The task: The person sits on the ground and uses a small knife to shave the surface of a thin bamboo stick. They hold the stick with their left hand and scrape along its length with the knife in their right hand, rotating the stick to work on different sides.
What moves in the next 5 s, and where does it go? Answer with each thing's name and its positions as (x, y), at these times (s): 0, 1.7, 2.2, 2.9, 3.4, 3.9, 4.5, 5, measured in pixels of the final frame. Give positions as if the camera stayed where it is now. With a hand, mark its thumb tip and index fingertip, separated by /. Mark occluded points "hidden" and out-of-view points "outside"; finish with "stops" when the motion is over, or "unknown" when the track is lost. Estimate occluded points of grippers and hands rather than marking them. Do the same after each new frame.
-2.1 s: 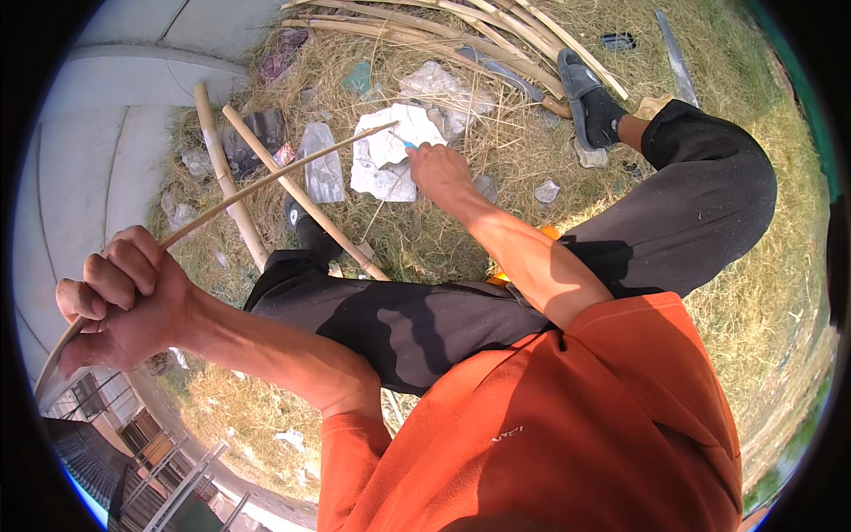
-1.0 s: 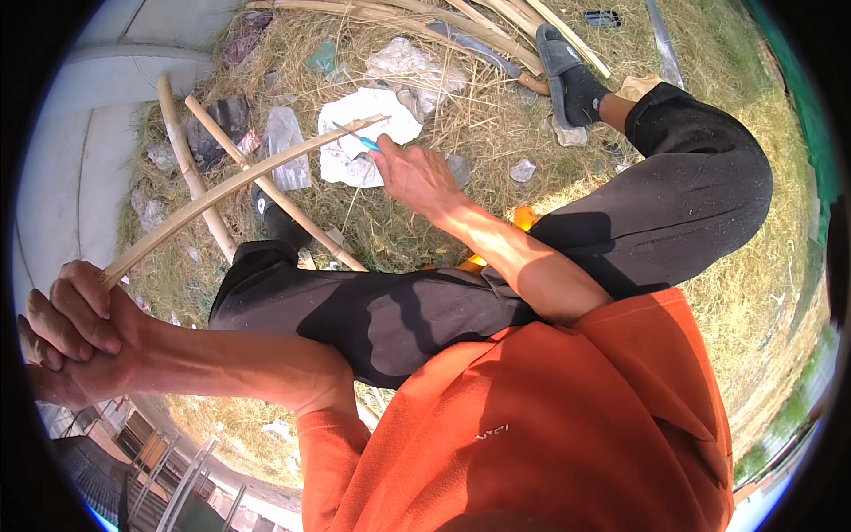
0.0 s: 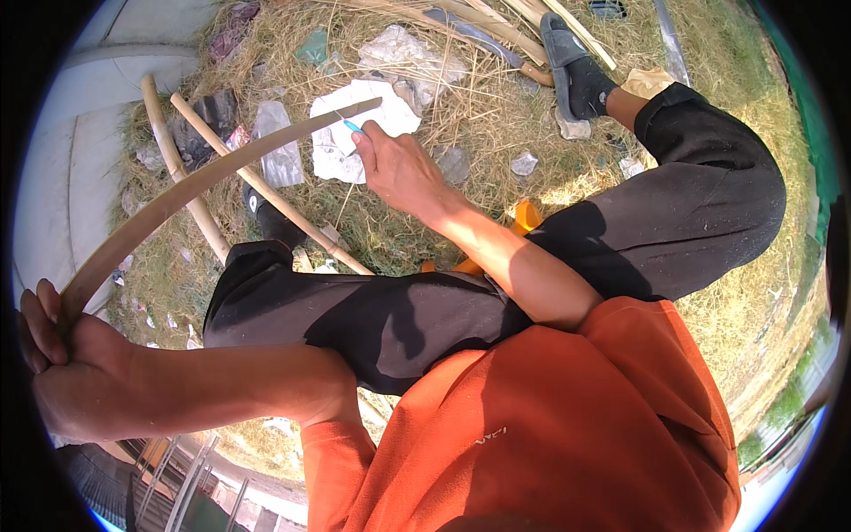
thin flat bamboo strip: (186, 190) (188, 191) (189, 193) (191, 196) (193, 191) (187, 202) (178, 213) (189, 209)
small blue-handled knife: (351, 125) (411, 121) (402, 119) (381, 112) (397, 118) (332, 133) (392, 130) (370, 119)
right hand: (369, 133)/(381, 140) (410, 124)/(421, 127) (399, 122)/(408, 128) (388, 125)/(400, 130) (398, 126)/(409, 133) (338, 140)/(354, 161) (381, 141)/(401, 165) (383, 126)/(401, 153)

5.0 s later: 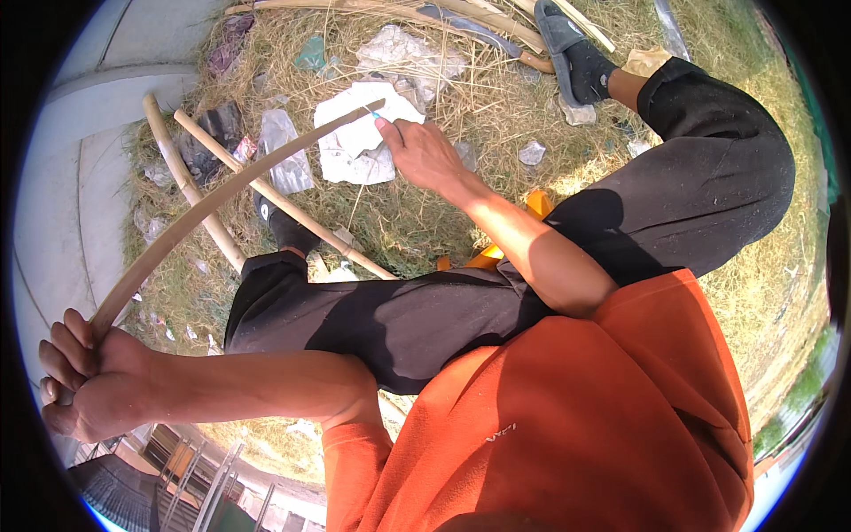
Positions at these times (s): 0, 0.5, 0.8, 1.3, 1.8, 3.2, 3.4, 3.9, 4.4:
thin flat bamboo strip: (197, 214) (202, 207) (202, 203) (198, 208) (194, 213) (146, 285) (137, 296) (157, 287) (164, 282)
small blue-handled knife: (375, 116) (385, 114) (396, 112) (385, 119) (376, 112) (251, 221) (285, 179) (279, 198) (242, 248)
right hand: (389, 122)/(408, 148) (395, 116)/(408, 143) (398, 112)/(413, 134) (390, 121)/(402, 146) (386, 112)/(401, 139) (278, 246)/(312, 248) (298, 199)/(338, 206) (282, 233)/(322, 238) (271, 264)/(316, 267)

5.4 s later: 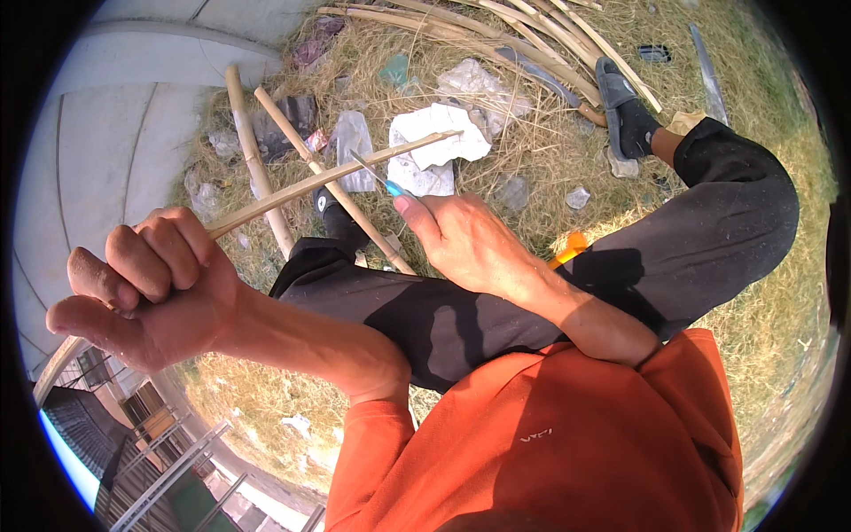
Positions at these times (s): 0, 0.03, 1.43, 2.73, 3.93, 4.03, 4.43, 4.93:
thin flat bamboo strip: (279, 198) (280, 198) (314, 154) (304, 168) (295, 178) stops
small blue-handled knife: (391, 188) (406, 187) (442, 133) (445, 131) (459, 140) (470, 133) (456, 139) (465, 139)
left hand: (62, 329)/(124, 307) (60, 324)/(124, 306) (58, 248)/(99, 239) (60, 282)/(117, 266) (75, 279)/(124, 271) stops
right hand: (400, 206)/(427, 232) (412, 204)/(435, 227) (446, 139)/(452, 167) (452, 136)/(460, 161) (462, 141)/(469, 167) (462, 139)/(469, 165) (462, 143)/(472, 166) (466, 141)/(472, 159)

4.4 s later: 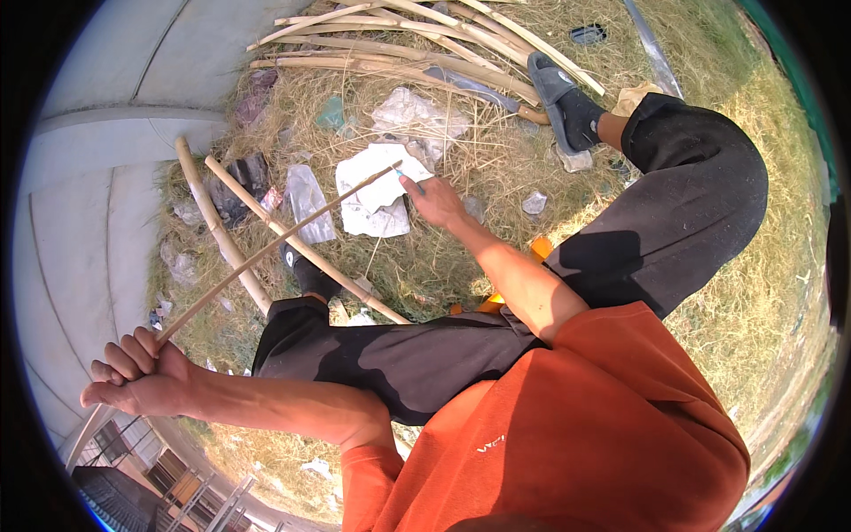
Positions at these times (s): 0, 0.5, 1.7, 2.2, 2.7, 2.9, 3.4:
small blue-handled knife: (400, 174) (409, 173) (413, 176) (387, 175) (394, 167) (416, 164) (410, 166)
left hand: (86, 400)/(122, 380) (82, 398)/(119, 380) (107, 431)/(133, 397) (85, 392)/(123, 378) (88, 386)/(119, 370) (90, 384)/(117, 364) (93, 387)/(123, 369)
right hand: (405, 179)/(422, 197) (409, 176)/(421, 190) (412, 180)/(427, 196) (394, 183)/(412, 204) (400, 172)/(419, 193) (415, 168)/(434, 185) (406, 173)/(426, 186)

